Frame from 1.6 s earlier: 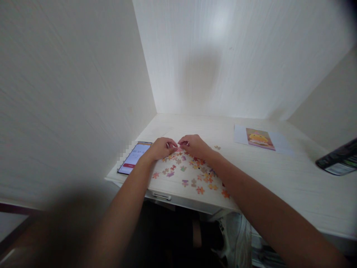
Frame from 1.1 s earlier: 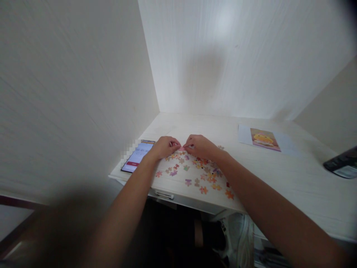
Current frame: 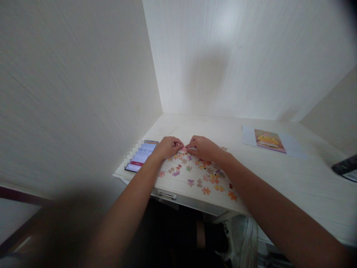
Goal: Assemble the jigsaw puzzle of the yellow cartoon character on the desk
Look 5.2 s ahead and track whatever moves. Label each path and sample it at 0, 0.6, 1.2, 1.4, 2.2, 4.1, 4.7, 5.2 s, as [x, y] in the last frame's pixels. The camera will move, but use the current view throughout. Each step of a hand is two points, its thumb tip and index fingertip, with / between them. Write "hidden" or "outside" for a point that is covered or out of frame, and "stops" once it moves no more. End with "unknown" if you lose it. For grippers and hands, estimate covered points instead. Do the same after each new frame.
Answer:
pink joined puzzle section: [184, 150] [184, 149] [185, 149] [184, 149] [184, 149] [178, 145] [178, 144] [180, 147]
pink puzzle piece: hidden hidden hidden hidden hidden [175, 161] [176, 156] [184, 145]
left hand: [183, 146]/[183, 147] [183, 146]/[183, 146] [182, 146]/[183, 147] [182, 146]/[183, 147] [182, 146]/[182, 147] [179, 143]/[179, 142] [177, 142]/[179, 140] [179, 145]/[182, 143]
right hand: [187, 150]/[186, 150] [188, 148]/[185, 148] [188, 148]/[185, 149] [188, 148]/[185, 148] [188, 147]/[185, 150] [176, 161]/[176, 164] [178, 156]/[177, 159] [187, 146]/[185, 146]

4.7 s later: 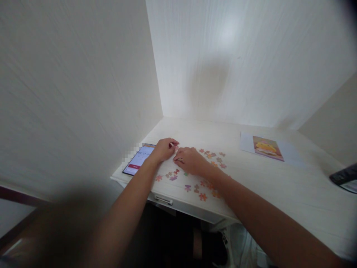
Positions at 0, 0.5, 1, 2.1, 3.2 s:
pink puzzle piece: [175, 161] [183, 150] [181, 151] [178, 153] [179, 154]
right hand: [176, 161]/[175, 164] [186, 151]/[184, 151] [183, 152]/[182, 152] [179, 156]/[177, 157] [182, 156]/[178, 158]

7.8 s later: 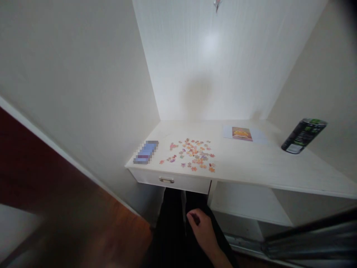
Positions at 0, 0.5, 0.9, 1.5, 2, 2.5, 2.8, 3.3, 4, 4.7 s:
orange puzzle piece: [194, 168] [194, 168] [195, 166] [203, 165] [199, 165] stops
red-orange puzzle piece: [211, 170] [209, 169] [208, 169] [206, 169] [205, 167] [206, 170] [205, 169] [207, 168] [203, 167] [203, 168]
left hand: [132, 234]/[128, 234] [168, 207]/[173, 208] [172, 200]/[177, 198] [203, 170]/[207, 164] [199, 165]/[201, 162] [198, 166]/[201, 159] [198, 166]/[201, 160] [199, 167]/[202, 162] [199, 168]/[202, 160] [192, 162]/[193, 155]
right hand: [189, 214]/[187, 218] [192, 168]/[198, 166] [194, 167]/[195, 165] [211, 169]/[208, 170] [208, 166]/[207, 166] [208, 165]/[204, 166] [203, 171]/[203, 166] [206, 168]/[204, 165] [203, 169]/[199, 169] [216, 162]/[213, 158]

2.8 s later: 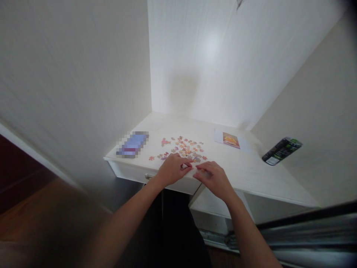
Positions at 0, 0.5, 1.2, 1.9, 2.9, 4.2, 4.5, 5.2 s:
left hand: [192, 169]/[194, 162] [192, 170]/[196, 165] [193, 170]/[195, 162] [188, 164]/[189, 157] [161, 220]/[158, 216] [174, 233]/[175, 232] [173, 231]/[175, 231] [172, 217]/[176, 217]
right hand: [196, 174]/[196, 169] [200, 172]/[197, 168] [197, 173]/[193, 172] [211, 166]/[208, 162] [212, 161]/[210, 161] [214, 160]/[211, 158] [214, 160]/[211, 158] [207, 163]/[204, 160]

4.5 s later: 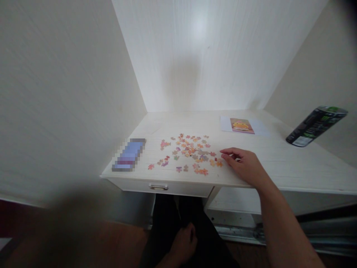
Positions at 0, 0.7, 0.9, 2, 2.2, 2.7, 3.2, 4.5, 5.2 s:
pink joined puzzle section: [165, 144] [165, 144] [165, 144] hidden hidden [165, 150] [178, 164] [181, 166] [182, 167]
yellow-orange puzzle piece: [219, 163] [215, 158] [215, 158] [149, 148] [154, 148] [182, 149] [200, 146] [184, 169] [184, 172]
bunch of loose puzzle pieces: [195, 157] [195, 157] [195, 157] [195, 157] [195, 157] [209, 153] hidden [221, 153] [221, 153]
left hand: [193, 238]/[195, 236] [187, 228]/[192, 227] [177, 195]/[178, 196] [157, 151]/[154, 148] [157, 150]/[157, 150] [162, 154]/[167, 154] [175, 167]/[180, 167] [180, 174]/[183, 171] [180, 175]/[185, 170]
right hand: [224, 155]/[220, 153] [216, 161]/[212, 157] [219, 160]/[214, 156] [152, 148]/[157, 146] [158, 149]/[164, 145] [186, 151]/[190, 149] [204, 145]/[207, 140] [185, 168]/[185, 168] [188, 177]/[185, 176]

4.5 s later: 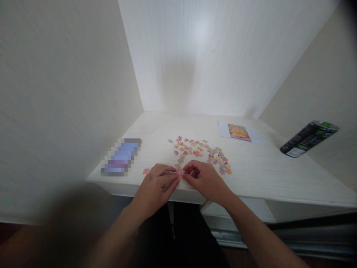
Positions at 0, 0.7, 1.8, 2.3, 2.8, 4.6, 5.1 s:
right hand: [184, 175]/[183, 175] [186, 185]/[183, 183] [200, 152]/[195, 150] [202, 151]/[197, 150] [201, 151]/[195, 148] [206, 139]/[207, 142] [210, 139]/[207, 139]

